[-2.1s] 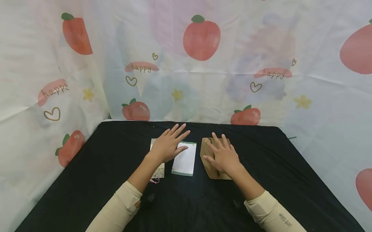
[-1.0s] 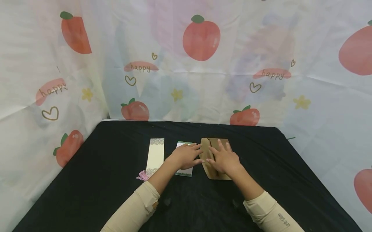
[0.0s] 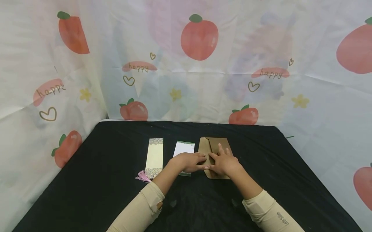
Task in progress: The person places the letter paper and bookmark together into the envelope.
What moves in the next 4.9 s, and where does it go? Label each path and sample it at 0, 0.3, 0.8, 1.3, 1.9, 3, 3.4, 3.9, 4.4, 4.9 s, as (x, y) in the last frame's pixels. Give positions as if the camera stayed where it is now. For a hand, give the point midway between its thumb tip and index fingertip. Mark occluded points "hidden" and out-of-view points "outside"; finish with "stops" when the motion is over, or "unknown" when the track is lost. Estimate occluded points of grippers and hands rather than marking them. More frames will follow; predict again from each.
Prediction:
white letter paper with green borders: (184, 149) (184, 149) (184, 149) (184, 149) (184, 149) (184, 149) (182, 159) (183, 158) (183, 157) (182, 153)
left hand: (214, 163) (213, 162) (211, 161) (210, 161) (202, 153) (188, 151) (190, 152) (189, 156) (189, 154) (189, 150)

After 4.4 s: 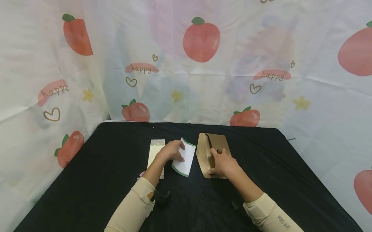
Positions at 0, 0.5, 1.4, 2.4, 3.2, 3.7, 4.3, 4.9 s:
white letter paper with green borders: (185, 158) (183, 155) (190, 146) (195, 147) (200, 151) stops
left hand: (190, 155) (190, 152) (197, 142) (201, 143) (204, 147) (206, 148) stops

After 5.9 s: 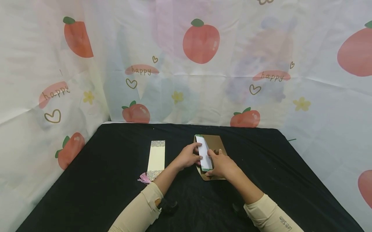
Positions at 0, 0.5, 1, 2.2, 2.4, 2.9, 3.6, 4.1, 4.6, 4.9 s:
left hand: (209, 151) (209, 152) (210, 152) (212, 154) (212, 154) (213, 157) (210, 153) (207, 151) (199, 149) (191, 146)

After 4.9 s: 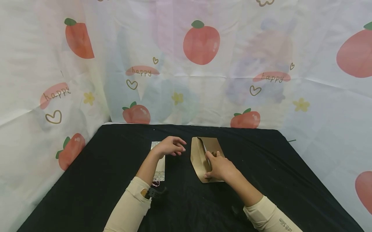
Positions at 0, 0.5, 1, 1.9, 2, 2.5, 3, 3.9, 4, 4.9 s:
cream bookmark with pink tassel: (160, 165) (160, 165) (160, 165) (160, 165) (156, 161) (157, 161) (160, 158) (163, 157) (164, 156) (171, 153)
left hand: (192, 146) (181, 145) (168, 146) (164, 148) (165, 149) (168, 152) (169, 149) (174, 151) (175, 150) (180, 146)

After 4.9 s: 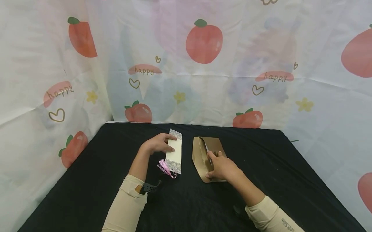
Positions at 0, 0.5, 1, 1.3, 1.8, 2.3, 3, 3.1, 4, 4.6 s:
cream bookmark with pink tassel: (174, 151) (179, 151) (183, 152) (185, 153) (187, 153) (189, 154) (191, 156) (192, 156) (195, 157) (196, 157)
left hand: (182, 145) (187, 145) (190, 146) (192, 147) (194, 148) (195, 148) (197, 150) (197, 150) (200, 151) (201, 151)

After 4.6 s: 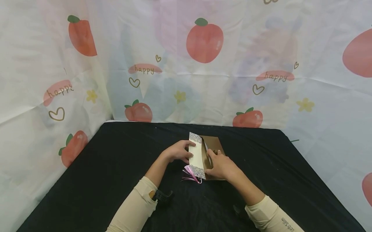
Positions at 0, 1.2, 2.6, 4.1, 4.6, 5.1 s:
left hand: (201, 151) (202, 152) (205, 152) (208, 152) stops

